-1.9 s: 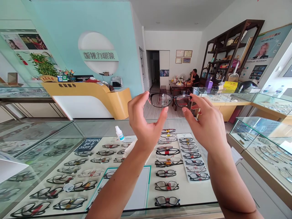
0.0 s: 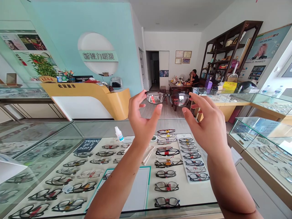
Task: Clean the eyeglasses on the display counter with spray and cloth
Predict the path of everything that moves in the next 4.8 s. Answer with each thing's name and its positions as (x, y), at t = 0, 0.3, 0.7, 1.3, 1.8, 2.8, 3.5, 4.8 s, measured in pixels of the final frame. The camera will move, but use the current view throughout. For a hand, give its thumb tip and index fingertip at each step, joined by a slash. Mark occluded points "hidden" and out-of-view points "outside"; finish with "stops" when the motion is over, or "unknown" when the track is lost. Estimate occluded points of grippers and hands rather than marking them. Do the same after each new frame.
black-framed eyeglasses with red tag: (167, 98) (167, 98) (167, 98) (167, 98) (167, 98) (165, 100) (163, 102) (170, 104)
left hand: (161, 105)/(146, 91) (161, 105)/(146, 91) (160, 105)/(146, 91) (160, 105)/(147, 92) (161, 107)/(144, 92) (161, 108)/(146, 93) (162, 105)/(146, 91) (164, 108)/(159, 102)
right hand: (187, 108)/(185, 93) (186, 109)/(184, 93) (186, 109)/(184, 93) (186, 109)/(184, 92) (186, 102)/(185, 91) (187, 100)/(183, 98) (183, 102)/(179, 101) (175, 108)/(171, 109)

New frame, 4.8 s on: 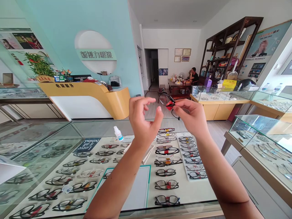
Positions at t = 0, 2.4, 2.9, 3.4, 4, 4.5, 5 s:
black-framed eyeglasses with red tag: (169, 103) (168, 145) stops
clear thin-framed eyeglasses: (166, 140) hidden hidden (176, 115) (164, 130) stops
right hand: (174, 107)/(170, 108) (163, 120)/(181, 129) (164, 119)/(180, 127) (178, 114)/(195, 132) (166, 137)/(166, 137) (168, 136)/(169, 138) (182, 126)/(181, 121)

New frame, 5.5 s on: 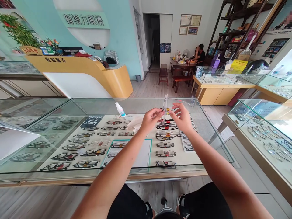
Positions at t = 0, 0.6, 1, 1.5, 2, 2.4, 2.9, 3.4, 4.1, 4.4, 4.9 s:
clear thin-framed eyeglasses: (165, 109) (168, 114) (169, 112) (156, 103) (156, 104) (161, 107) (166, 110) (171, 109) (172, 107) (170, 107) (164, 111)
small white spray bottle: (120, 109) (120, 109) (120, 109) (120, 109) (120, 109) (120, 109) (120, 109) (120, 109) (126, 106) (149, 111) (154, 116)
left hand: (164, 112)/(163, 113) (169, 116)/(166, 116) (166, 113)/(164, 114) (154, 105)/(152, 107) (155, 105)/(153, 107) (160, 109)/(159, 110) (166, 115)/(164, 116) (136, 103)/(136, 101) (133, 106)/(129, 104) (146, 99)/(150, 113) (155, 105)/(157, 117)
right hand: (169, 110)/(172, 106) (167, 110)/(170, 113) (170, 110)/(172, 113) (171, 109)/(175, 114) (169, 114)/(172, 121) (171, 109)/(173, 118) (163, 120)/(163, 117) (164, 118)/(164, 115) (166, 115)/(166, 114) (166, 115)/(164, 116) (161, 120)/(158, 123)

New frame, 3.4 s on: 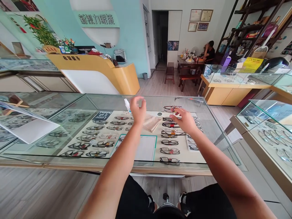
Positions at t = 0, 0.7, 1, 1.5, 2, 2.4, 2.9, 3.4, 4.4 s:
clear thin-framed eyeglasses: (177, 107) (178, 105) (176, 105) (171, 109) (176, 105) stops
small white spray bottle: (128, 106) (134, 102) (156, 107) (161, 112) (164, 114) (145, 109) (129, 106) stops
left hand: (143, 100)/(143, 98) (140, 103)/(137, 100) (154, 96)/(157, 110) (162, 102)/(163, 114) (165, 105)/(166, 116) unknown
right hand: (170, 115)/(170, 113) (172, 113)/(172, 112) (172, 113)/(170, 113) (168, 117)/(164, 120) (174, 110)/(169, 109) stops

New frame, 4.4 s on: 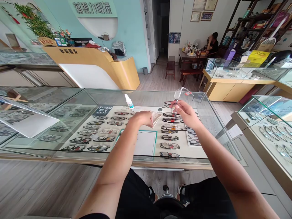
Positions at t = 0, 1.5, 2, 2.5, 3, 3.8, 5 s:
beige cleaning cloth: (153, 119) (154, 120) (155, 120) (151, 122) (151, 126) (151, 128) (175, 152)
left hand: (151, 128)/(150, 125) (151, 132)/(152, 129) (153, 129)/(154, 125) (151, 127)/(150, 129) (148, 130)/(151, 131) (149, 131)/(150, 134) (150, 121)/(147, 121)
right hand: (175, 105)/(171, 105) (174, 106)/(170, 106) (177, 103)/(174, 104) (178, 102)/(174, 104) (177, 102)/(173, 104) (175, 104)/(173, 106) (174, 109)/(169, 111)

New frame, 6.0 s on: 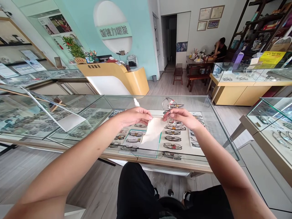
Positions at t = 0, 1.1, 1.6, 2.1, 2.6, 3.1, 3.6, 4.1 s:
clear thin-framed eyeglasses: (169, 111) (166, 114) (167, 115) (173, 115) (173, 116) (173, 114) (174, 109) (183, 100)
beige cleaning cloth: (153, 129) (155, 134) (154, 131) (164, 133) (167, 133) (165, 129) (164, 126) (170, 112)
left hand: (155, 120)/(151, 120) (158, 123)/(156, 122) (156, 119)/(154, 119) (156, 122)/(154, 122) (160, 125)/(157, 125) (159, 123)/(156, 121) (158, 121)/(155, 120) (165, 104)/(162, 104)
right hand: (169, 115)/(167, 119) (167, 124)/(167, 130) (169, 125)/(168, 130) (171, 116)/(171, 124) (172, 116)/(171, 123) (171, 115)/(171, 122) (175, 109)/(173, 116) (184, 96)/(179, 105)

